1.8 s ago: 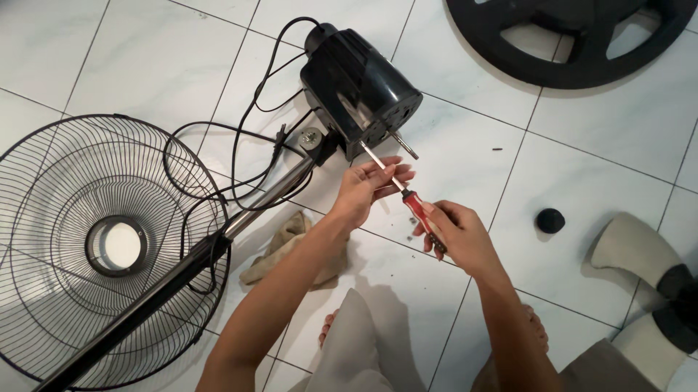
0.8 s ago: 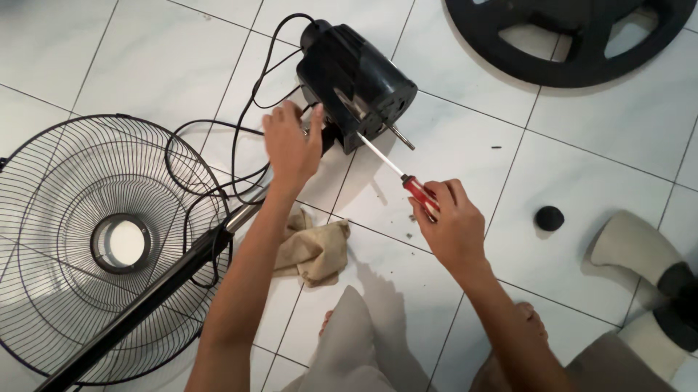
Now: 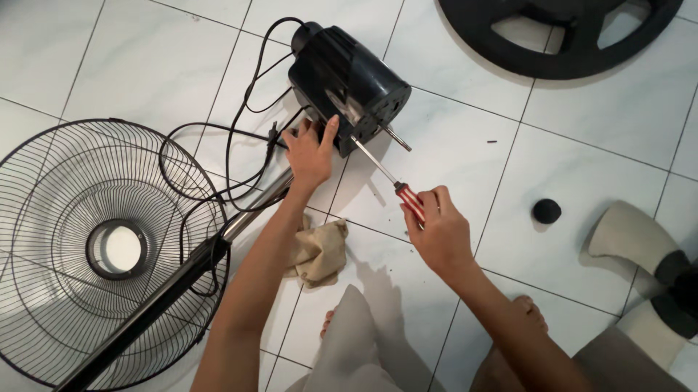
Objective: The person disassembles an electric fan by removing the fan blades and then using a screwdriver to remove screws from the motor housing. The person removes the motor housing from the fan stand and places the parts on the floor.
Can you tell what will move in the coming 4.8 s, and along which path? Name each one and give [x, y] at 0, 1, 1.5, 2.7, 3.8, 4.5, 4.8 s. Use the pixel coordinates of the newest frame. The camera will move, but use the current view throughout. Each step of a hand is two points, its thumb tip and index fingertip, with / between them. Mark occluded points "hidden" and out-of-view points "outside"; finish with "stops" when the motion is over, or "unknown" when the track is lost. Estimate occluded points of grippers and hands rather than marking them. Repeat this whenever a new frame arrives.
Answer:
red-handled screwdriver: [404, 192] [391, 205] [403, 218] [412, 219] [432, 239] [488, 267] [523, 268]
black fan motor with stand pole and cord: [346, 87] [352, 97] [363, 112] [367, 123] [374, 125] [369, 101] [369, 101]
small silver screw: hidden hidden [445, 229] [445, 229] [445, 229] [445, 229] [434, 218]
left hand: [337, 121]/[326, 128] [325, 137]/[319, 140] [323, 151]/[316, 137] [333, 154]/[320, 142] [344, 155]/[326, 157] [411, 246]/[411, 231] [454, 232]/[462, 223]
right hand: [403, 209]/[419, 202] [393, 212]/[398, 221] [410, 221]/[406, 224] [413, 240]/[421, 231] [429, 243]/[427, 237] [485, 274]/[478, 273] [518, 271]/[513, 273]

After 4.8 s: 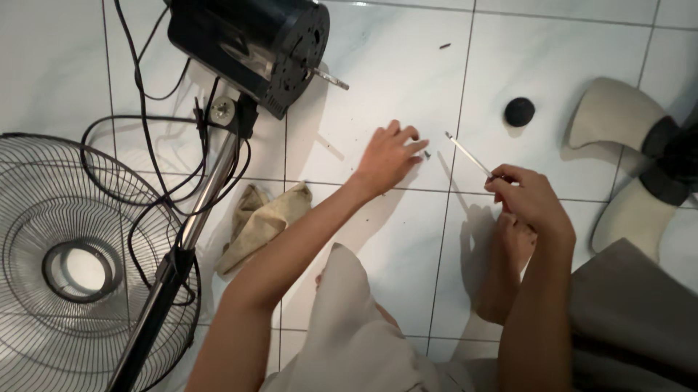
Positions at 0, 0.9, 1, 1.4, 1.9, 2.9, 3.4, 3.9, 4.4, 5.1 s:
red-handled screwdriver: [497, 180] [407, 167] [402, 168] [400, 174] [388, 182] [347, 163] [355, 165] [368, 162] [362, 159] [372, 167]
black fan motor with stand pole and cord: [251, 41] [251, 41] [251, 41] [251, 41] [251, 41] [256, 62] [265, 61] [275, 67] [278, 73] [287, 72]
small silver screw: [389, 152] [345, 130] [340, 132] [338, 147] [326, 156] [291, 127] [292, 125] [300, 122] [299, 117] [309, 126]
left hand: [417, 160]/[423, 148] [339, 133]/[343, 127] [335, 133]/[340, 129] [334, 146]/[336, 144] [323, 154]/[323, 155] [287, 132]/[285, 124] [257, 118]/[269, 121] [243, 101]/[275, 111] [251, 107]/[281, 113] [249, 80]/[282, 101]
right hand: [491, 185]/[488, 188] [402, 162]/[405, 180] [395, 164]/[399, 181] [393, 173]/[401, 181] [381, 182]/[388, 186] [338, 158]/[343, 168] [345, 162]/[352, 171] [359, 159]/[367, 173] [356, 155]/[365, 168] [363, 163]/[371, 178]

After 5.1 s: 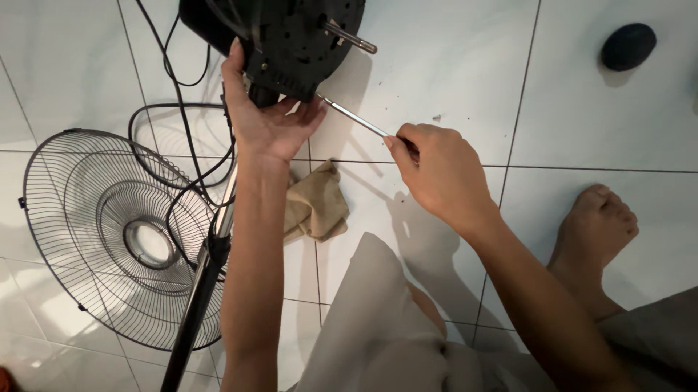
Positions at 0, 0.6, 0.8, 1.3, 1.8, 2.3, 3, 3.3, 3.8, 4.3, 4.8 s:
red-handled screwdriver: [401, 143] [396, 136] [401, 141] [438, 140] [442, 139] [426, 145] [430, 150] [425, 162] [453, 178] [519, 75] [490, 60]
black fan motor with stand pole and cord: [277, 28] [277, 25] [279, 26] [270, 25] [270, 17] [277, 17] [282, 7] outside outside outside outside
small silver screw: [318, 96] [317, 88] [322, 91] [361, 98] [361, 98] [347, 109] [350, 126] [347, 150] [378, 172] [376, 66] [345, 56]
left hand: [231, 48]/[288, 63] [225, 45]/[294, 58] [231, 45]/[297, 57] [327, 100]/[306, 81] [317, 91]/[203, 38] [308, 84]/[218, 19] [272, 81]/[209, 13] [302, 97]/[268, 24] [315, 99]/[286, 20] [334, 109]/outside [330, 86]/outside
right hand: [390, 140]/[402, 156] [389, 133]/[400, 149] [391, 135]/[402, 151] [427, 136]/[435, 150] [430, 134]/[441, 148] [417, 140]/[432, 158] [418, 150]/[429, 153] [415, 166]/[425, 159] [436, 181]/[448, 181] [503, 89]/[530, 82] [469, 68]/[494, 62]

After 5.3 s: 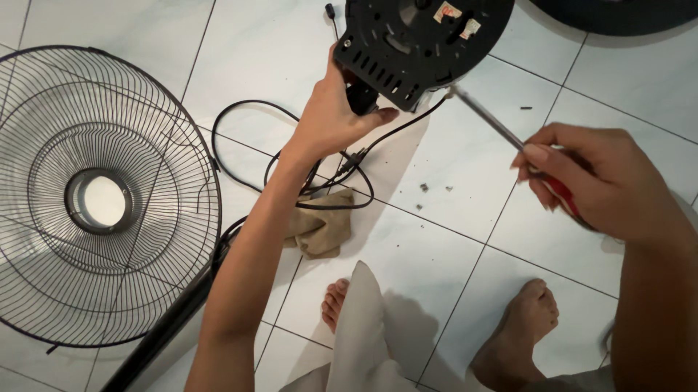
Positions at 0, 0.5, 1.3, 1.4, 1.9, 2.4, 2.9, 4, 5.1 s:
red-handled screwdriver: [537, 166] [541, 183] [471, 143] [468, 143] [496, 208] [499, 175] [287, 107] outside [593, 165]
black fan motor with stand pole and cord: [423, 33] [461, 54] [456, 43] [436, 44] [442, 37] [400, 33] [400, 33] [400, 33] [475, 14]
small silver screw: [449, 94] [476, 93] [403, 65] [399, 65] [97, 9] [97, 9] [97, 9] hidden [536, 155]
left hand: [387, 116]/[352, 36] [400, 123]/[420, 60] [433, 113]/[444, 82] [432, 135]/[438, 90] [399, 134]/[455, 98] [263, 46]/[263, 20] [224, 64]/[193, 47] [228, 33]/[185, 19] [400, 149]/[383, 83]
right hand: [533, 150]/[523, 175] [542, 155]/[529, 191] [465, 114]/[463, 146] [464, 116]/[461, 145] [495, 191]/[490, 216] [496, 169]/[498, 178] [283, 118]/[290, 120] outside [541, 157]/[539, 152]

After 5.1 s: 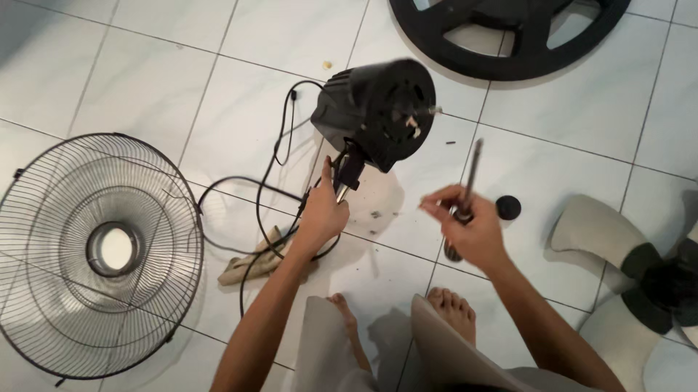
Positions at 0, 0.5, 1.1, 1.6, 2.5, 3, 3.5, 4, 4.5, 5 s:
red-handled screwdriver: [464, 212] [432, 157] [421, 154] [413, 158] [408, 155] [456, 128] [467, 112] [464, 109] [456, 83] [458, 85]
black fan motor with stand pole and cord: [376, 111] [373, 102] [375, 99] [377, 100] [379, 99] [382, 96] [385, 96] [387, 95] stops
small silver screw: [420, 206] [383, 149] [380, 148] [378, 151] [388, 148] [393, 147] [395, 147] [395, 147] hidden hidden
left hand: [336, 207]/[320, 156] [354, 216]/[350, 204] [359, 217]/[355, 202] [360, 216]/[357, 202] [362, 216]/[359, 207] [364, 216]/[362, 200] [364, 215]/[365, 201] [365, 215]/[365, 201] stops
right hand: [428, 208]/[428, 204] [397, 155]/[393, 148] [392, 149]/[389, 145] [390, 151]/[385, 146] [385, 159]/[391, 151] [423, 145]/[430, 129] [441, 124]/[451, 116] [444, 121]/[449, 117] [428, 122]/[408, 118] [442, 135]/[450, 139]

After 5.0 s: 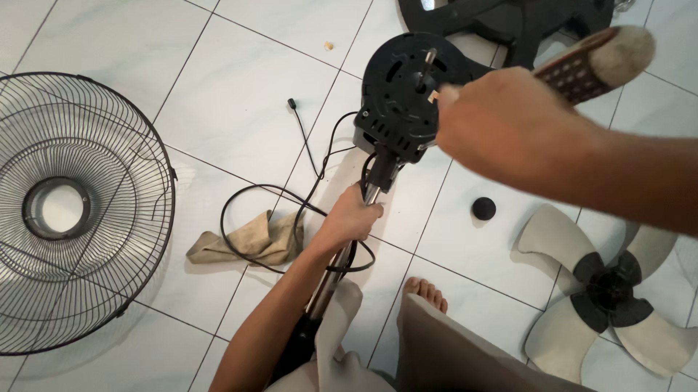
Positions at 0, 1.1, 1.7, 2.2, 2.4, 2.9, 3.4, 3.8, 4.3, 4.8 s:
red-handled screwdriver: [523, 93] [502, 83] [538, 142] [451, 184] [432, 195] [422, 205] [418, 206] [413, 211] [406, 220] [404, 212]
black fan motor with stand pole and cord: [412, 93] [411, 96] [403, 88] [358, 103] [360, 111] [359, 115] stops
left hand: [379, 208]/[376, 199] [376, 207]/[373, 193] [360, 202]/[344, 161] [326, 193]/[309, 144] [323, 197]/[312, 148] [314, 198]/[309, 151] [365, 193]/[362, 200] [348, 174]/[358, 173] [350, 163]/[368, 171] [372, 180]/[375, 182]
right hand: [496, 138]/[504, 143] [483, 125]/[506, 128] [508, 161]/[518, 164] [434, 180]/[442, 187] [415, 189]/[422, 194] [406, 201]/[414, 199] [407, 204]/[414, 205] [402, 209]/[409, 210] [395, 208]/[401, 216] [398, 229]/[416, 213]

